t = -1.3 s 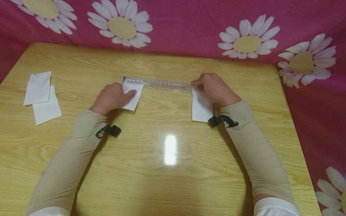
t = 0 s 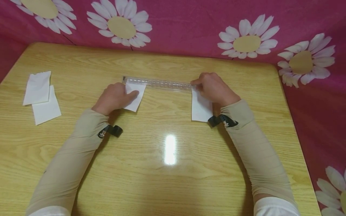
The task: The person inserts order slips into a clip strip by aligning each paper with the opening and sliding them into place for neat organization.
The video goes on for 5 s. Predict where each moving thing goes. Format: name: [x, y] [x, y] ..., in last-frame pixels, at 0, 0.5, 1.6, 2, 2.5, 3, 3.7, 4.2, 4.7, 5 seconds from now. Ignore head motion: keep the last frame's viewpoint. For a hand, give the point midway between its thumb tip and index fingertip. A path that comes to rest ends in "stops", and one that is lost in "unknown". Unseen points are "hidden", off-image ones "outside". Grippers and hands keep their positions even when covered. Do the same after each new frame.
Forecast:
white paper order slip: [134, 97] [135, 97] [138, 97] [138, 97] [139, 97] stops
left hand: [136, 98] [137, 97] [140, 98] [140, 97] [141, 97] [142, 96] [143, 95] [142, 98] stops

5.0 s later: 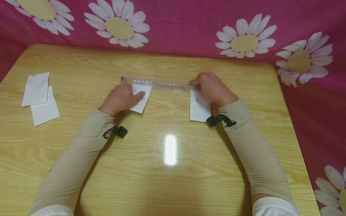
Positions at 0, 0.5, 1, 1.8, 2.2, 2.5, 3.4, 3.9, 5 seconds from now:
white paper order slip: [139, 98] [140, 97] [141, 98] [143, 98] [143, 98] [144, 98] [145, 98] stops
left hand: [142, 99] [143, 98] [145, 98] [145, 99] [145, 99] [146, 99] [147, 99] stops

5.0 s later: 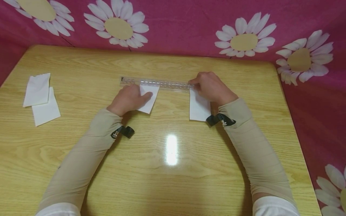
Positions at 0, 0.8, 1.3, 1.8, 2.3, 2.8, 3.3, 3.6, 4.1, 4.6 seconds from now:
white paper order slip: [147, 98] [148, 98] [149, 99] [150, 98] [151, 98] [152, 99] [153, 97] stops
left hand: [149, 99] [150, 99] [151, 100] [152, 100] [153, 99] [154, 99] [154, 98] stops

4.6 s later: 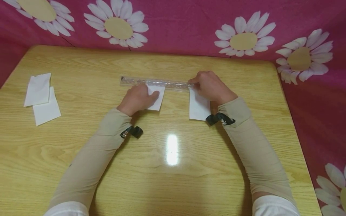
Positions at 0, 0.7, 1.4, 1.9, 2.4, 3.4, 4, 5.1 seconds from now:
white paper order slip: [155, 96] [156, 97] [157, 97] [158, 97] [159, 97] [159, 97] stops

